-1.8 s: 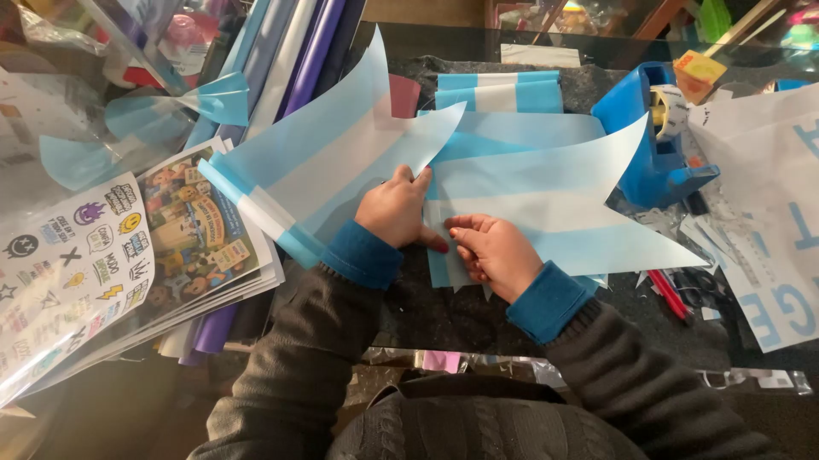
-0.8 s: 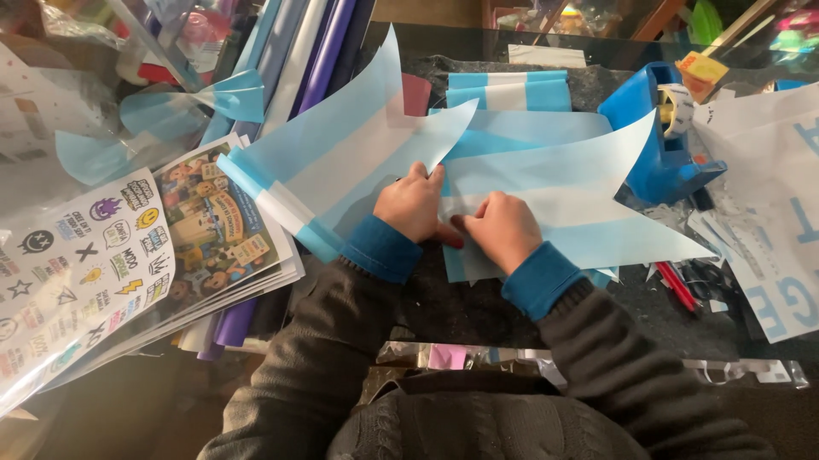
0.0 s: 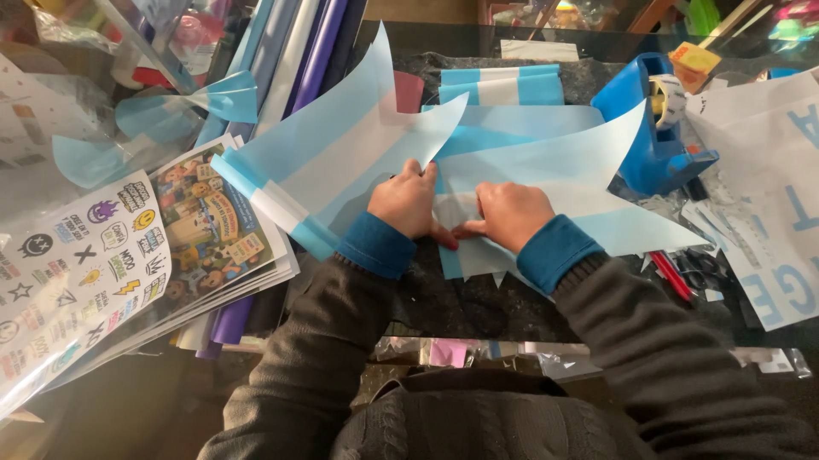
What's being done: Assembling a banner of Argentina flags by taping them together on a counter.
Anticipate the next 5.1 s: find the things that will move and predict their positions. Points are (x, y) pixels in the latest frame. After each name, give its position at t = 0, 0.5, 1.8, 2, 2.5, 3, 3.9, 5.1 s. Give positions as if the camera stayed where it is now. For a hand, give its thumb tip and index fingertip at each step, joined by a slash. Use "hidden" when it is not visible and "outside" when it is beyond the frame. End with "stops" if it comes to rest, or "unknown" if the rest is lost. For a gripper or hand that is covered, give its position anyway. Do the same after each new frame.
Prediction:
blue and white swallowtail flag: (543, 201) (535, 190) (556, 188) (555, 188) (556, 188) (555, 190) (537, 188) (536, 189)
left hand: (453, 251)/(430, 164) (458, 244)/(427, 159) (475, 265)/(479, 250) (479, 271)/(478, 247) (481, 271)/(475, 249) (476, 269)/(471, 251) (449, 268)/(459, 253) (454, 268)/(463, 255)
right hand: (459, 230)/(492, 211) (488, 292)/(497, 273) (712, 135)/(705, 138) (726, 144)/(719, 149) (719, 179)/(710, 181) (709, 178)/(702, 176) (558, 230)/(548, 231) (479, 242)/(484, 255)

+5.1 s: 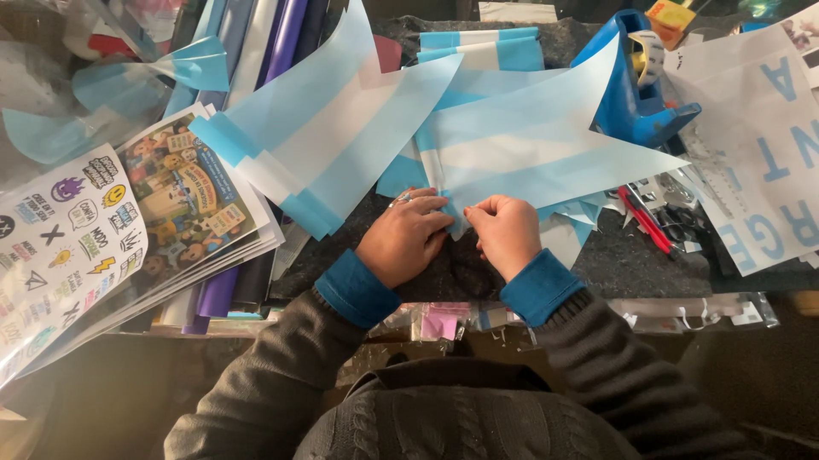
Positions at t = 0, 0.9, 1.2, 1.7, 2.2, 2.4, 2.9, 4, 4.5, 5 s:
blue and white swallowtail flag: (522, 151) (519, 150) (519, 153) (516, 153) (516, 155) (521, 156) (528, 149) (561, 164) stops
black cord: (464, 279) (464, 279) (464, 279) (464, 279) (464, 279) (464, 279) (461, 256) (484, 227) (485, 224) (473, 231)
left hand: (441, 236)/(450, 222) (440, 238)/(450, 223) (440, 239)/(450, 223) (442, 238)/(446, 208) (433, 231)/(445, 219) (436, 233)/(447, 218) (449, 231)/(469, 203) (468, 206)/(471, 193) (468, 205)/(471, 191) (462, 211)/(470, 204)
right hand: (467, 209)/(471, 222) (461, 213)/(469, 224) (455, 210)/(469, 224) (466, 213)/(483, 228) (484, 234)/(476, 209) (488, 236)/(474, 215) (492, 217)/(488, 204) (488, 204)/(488, 185) (496, 205)/(492, 195) (512, 179)/(502, 168)

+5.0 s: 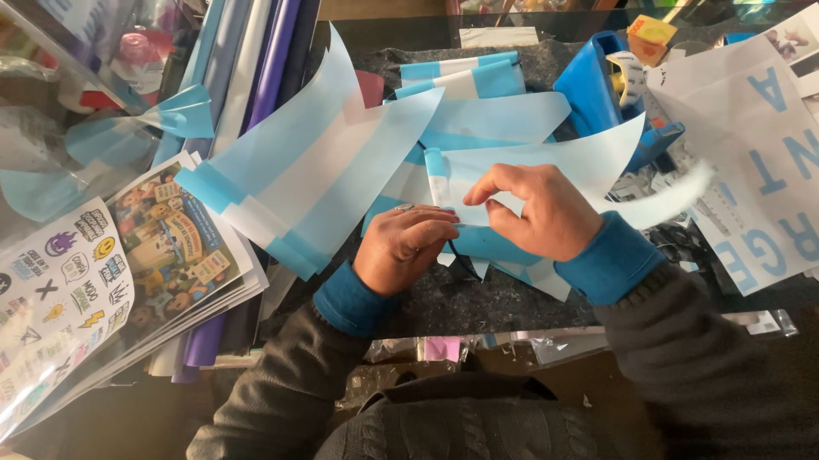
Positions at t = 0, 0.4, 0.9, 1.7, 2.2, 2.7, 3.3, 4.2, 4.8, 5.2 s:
blue and white swallowtail flag: (537, 183) (543, 188) (544, 190) (539, 196) (541, 199) (537, 201) (533, 198) (539, 202) (549, 210) (537, 206)
black cord: (458, 256) (443, 243) hidden hidden (453, 256) (454, 262) (456, 269) hidden hidden hidden
left hand: (445, 238)/(450, 232) (450, 230)/(445, 217) (448, 238)/(455, 225) (453, 234)/(453, 220) (458, 241)/(460, 232) (461, 246)/(465, 237) (464, 248)/(467, 236) (439, 253)/(459, 237) (455, 177)/(457, 188) (440, 168)/(436, 176)
right hand: (489, 205)/(479, 196) (463, 207)/(461, 207) (472, 239)/(470, 229) (489, 243)/(493, 225) (498, 238)/(496, 229) (479, 256)/(478, 242) (481, 252)/(476, 239) (483, 272)/(491, 273) (488, 304)/(488, 296) (492, 301)/(494, 294)

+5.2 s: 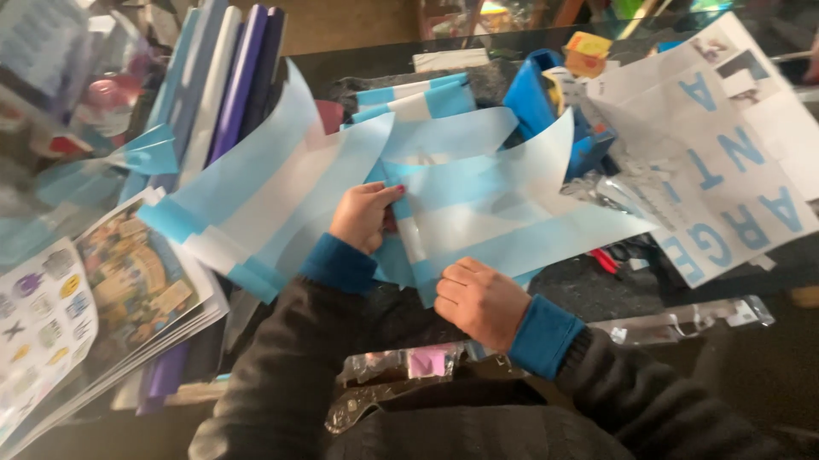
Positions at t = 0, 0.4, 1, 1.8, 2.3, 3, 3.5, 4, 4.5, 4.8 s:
right hand: (449, 311)/(451, 305) (625, 107)/(620, 108) (604, 122)/(603, 125) (626, 149)/(618, 150) (619, 155)/(615, 157) (419, 171)/(410, 175) (408, 173)/(406, 172) (406, 174)/(408, 173) (411, 169)/(412, 168) (414, 175)/(415, 177)

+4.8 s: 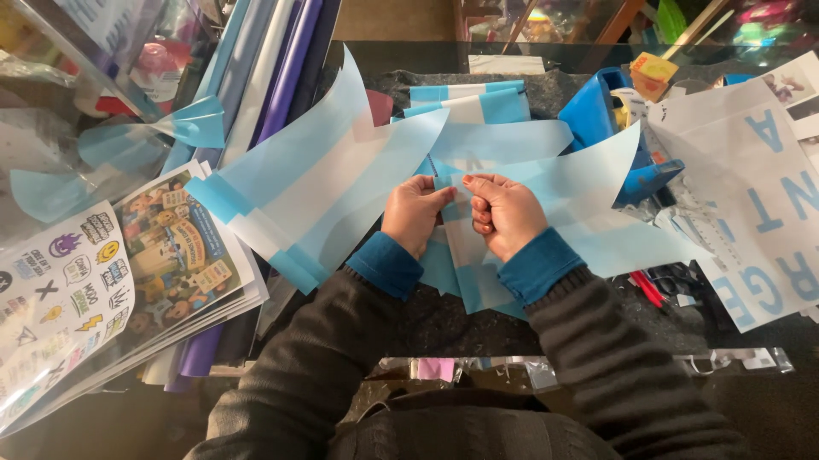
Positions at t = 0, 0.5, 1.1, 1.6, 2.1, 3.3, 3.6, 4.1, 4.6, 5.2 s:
left hand: (453, 185)/(450, 184) (440, 178)/(447, 186) (442, 179)/(450, 186) (445, 176)/(450, 182) (444, 178)/(447, 185) (454, 186)/(445, 177) (456, 189)/(447, 177) (433, 178)/(413, 160) (443, 217)/(441, 188) (457, 232)/(450, 190)
right hand: (471, 179)/(470, 181) (466, 181)/(469, 183) (461, 177)/(462, 182) (456, 179)/(470, 178) (458, 177)/(464, 147) (455, 174)/(455, 169) (451, 175)/(452, 177) (480, 156)/(481, 141) (466, 255)/(470, 212) (464, 260)/(475, 209)

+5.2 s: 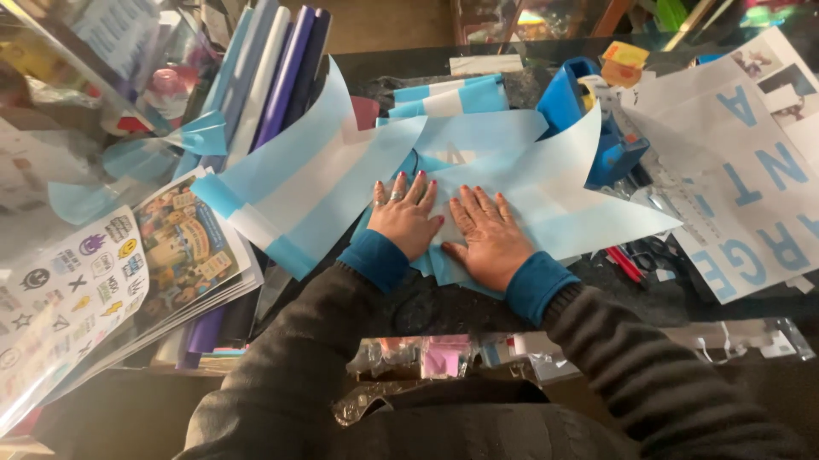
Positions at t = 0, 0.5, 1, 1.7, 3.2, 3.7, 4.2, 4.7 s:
blue and white swallowtail flag: (525, 208) (516, 202) (509, 209) (496, 217) (496, 217) (496, 217) (502, 214) (486, 219)
stack of blue and white swallowtail flags: (307, 180) (307, 180) (310, 187) outside (158, 202) stops
blue and white striped flag: hidden (397, 209) (397, 209) (397, 209) (397, 209) (397, 209) (391, 207) (435, 264)
left hand: (439, 222)/(431, 183) (377, 248)/(344, 187) (280, 259)/(287, 243) outside (62, 297)/(89, 240) (268, 329)/(271, 301) (380, 246)/(356, 232) (395, 245)/(375, 232)
right hand: (446, 249)/(455, 199) (447, 243)/(467, 193) (456, 230)/(474, 183) (459, 277)/(465, 230) (455, 305)/(450, 264) (601, 252)/(603, 207) (606, 263)/(606, 210) (583, 287)/(580, 248)

